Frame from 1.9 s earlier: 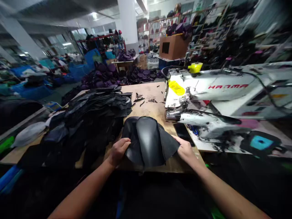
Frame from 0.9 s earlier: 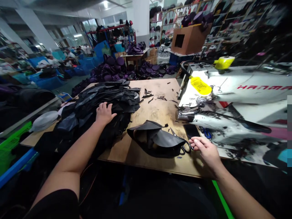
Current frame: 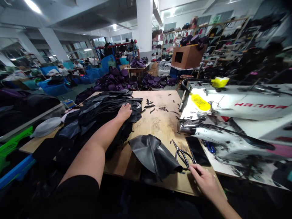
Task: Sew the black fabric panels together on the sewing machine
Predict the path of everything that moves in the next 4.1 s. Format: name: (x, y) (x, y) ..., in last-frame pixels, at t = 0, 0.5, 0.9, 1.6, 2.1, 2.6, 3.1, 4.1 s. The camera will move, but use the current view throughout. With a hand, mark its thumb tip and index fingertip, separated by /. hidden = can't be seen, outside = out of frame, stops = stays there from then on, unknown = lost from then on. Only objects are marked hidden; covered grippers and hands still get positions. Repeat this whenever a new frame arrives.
black leather gusset loop: (153, 156) (153, 156) (153, 156) (153, 156) (148, 159) (162, 146) (138, 146) (143, 156)
large black leather panel: (124, 108) (132, 87) (150, 149) (157, 125) (181, 153) hidden (167, 165) (163, 153)
left hand: (131, 111)/(133, 112) (120, 71)/(111, 81) (158, 107)/(145, 111) (130, 110)/(132, 104) (141, 173)/(145, 158) (148, 119)/(148, 121) (140, 133)/(142, 131) (157, 126)/(155, 126)
right hand: (189, 167)/(189, 169) (186, 157)/(180, 153) (169, 122)/(165, 115) (178, 148)/(171, 146) unknown

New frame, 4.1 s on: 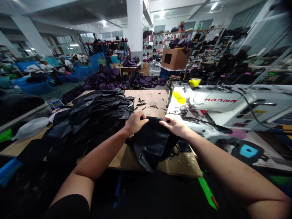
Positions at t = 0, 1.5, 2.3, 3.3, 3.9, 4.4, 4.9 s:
black leather gusset loop: (136, 145) (147, 140) (144, 131) (147, 129) (144, 126) (145, 123) (148, 118)
large black leather panel: (153, 141) (154, 125) (155, 113) (152, 117) (154, 119) (155, 117) (156, 116)
left hand: (147, 119)/(146, 119) (166, 109)/(167, 107) (166, 121)/(162, 121) (170, 124)/(169, 125) (170, 135)/(169, 135) (170, 129)/(169, 130) (174, 125)/(171, 126)
right hand: (160, 122)/(165, 125) (169, 121)/(172, 127) (167, 123)/(168, 125) (167, 129)/(167, 129) (172, 135)/(170, 137) (169, 132)/(167, 133) (174, 136)/(170, 133)

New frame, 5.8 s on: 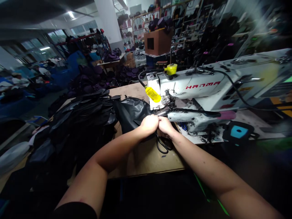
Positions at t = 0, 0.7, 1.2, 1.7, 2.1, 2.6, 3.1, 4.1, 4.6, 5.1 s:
black leather gusset loop: (127, 117) (131, 122) (129, 122) (137, 127) (150, 140) (149, 138) (147, 140) (150, 143) (125, 127) (126, 123)
large black leather panel: (136, 113) (140, 121) (140, 119) (140, 116) (135, 119) (137, 117) (132, 120) (135, 121) (131, 118) (133, 115)
left hand: (154, 121)/(155, 120) (155, 119)/(154, 119) (149, 123)/(151, 121) (163, 147)/(160, 148) (149, 127)/(148, 123) (157, 124)/(153, 123) (158, 122)/(156, 122) (153, 127)/(153, 128) (156, 122)/(153, 120) (157, 121)/(155, 121)
right hand: (157, 122)/(156, 123) (159, 122)/(156, 122) (159, 121)/(158, 124) (155, 129)/(153, 127) (161, 132)/(160, 134) (156, 130)/(155, 130) (157, 128)/(157, 128) (161, 129)/(157, 128) (161, 126)/(156, 125) (157, 120)/(153, 122)

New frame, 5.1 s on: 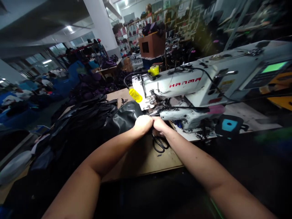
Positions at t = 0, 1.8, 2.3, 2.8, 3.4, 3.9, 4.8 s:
black leather gusset loop: (120, 125) (128, 142) (126, 126) (124, 117) (121, 114) (120, 112) (114, 128)
large black leather panel: (126, 117) (135, 124) (133, 117) (131, 111) (129, 111) (129, 110) (124, 121)
left hand: (149, 121)/(148, 121) (150, 135)/(151, 137) (150, 128)/(151, 128) (146, 124)/(148, 121) (145, 122)/(145, 120) (138, 125)/(139, 125) (147, 125)/(148, 124)
right hand: (149, 120)/(146, 122) (154, 138)/(151, 137) (150, 126)/(149, 129) unknown

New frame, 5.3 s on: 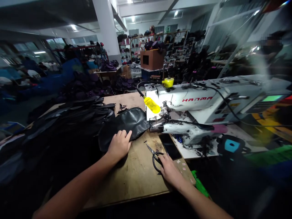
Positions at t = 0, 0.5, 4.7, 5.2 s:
black-handled scissors: (156, 158) (152, 141) hidden (157, 159)
black leather gusset loop with red trim: hidden hidden (138, 151) (126, 173)
left hand: (129, 141)/(131, 131) (121, 141)/(123, 135) (120, 172)/(119, 172) (78, 151)/(91, 155)
right hand: (165, 167)/(158, 158) (148, 142)/(149, 140) (149, 135)/(145, 133) (152, 138)/(155, 144)

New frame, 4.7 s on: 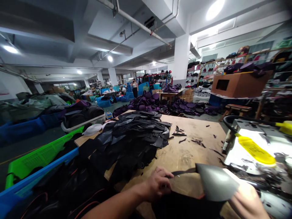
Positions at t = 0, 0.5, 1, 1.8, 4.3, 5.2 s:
black leather gusset loop with red trim: (201, 192) (186, 202) (182, 202) (178, 202) (199, 198) (199, 198)
rounded black fabric panel: hidden hidden hidden hidden (265, 201) (188, 173)
left hand: (173, 196)/(172, 196) (156, 149)/(158, 158) (153, 158)/(150, 155) (169, 199)/(167, 185) (191, 163)/(188, 158) (190, 149)/(186, 149)
right hand: (223, 184)/(216, 177) (230, 192)/(235, 205) unknown

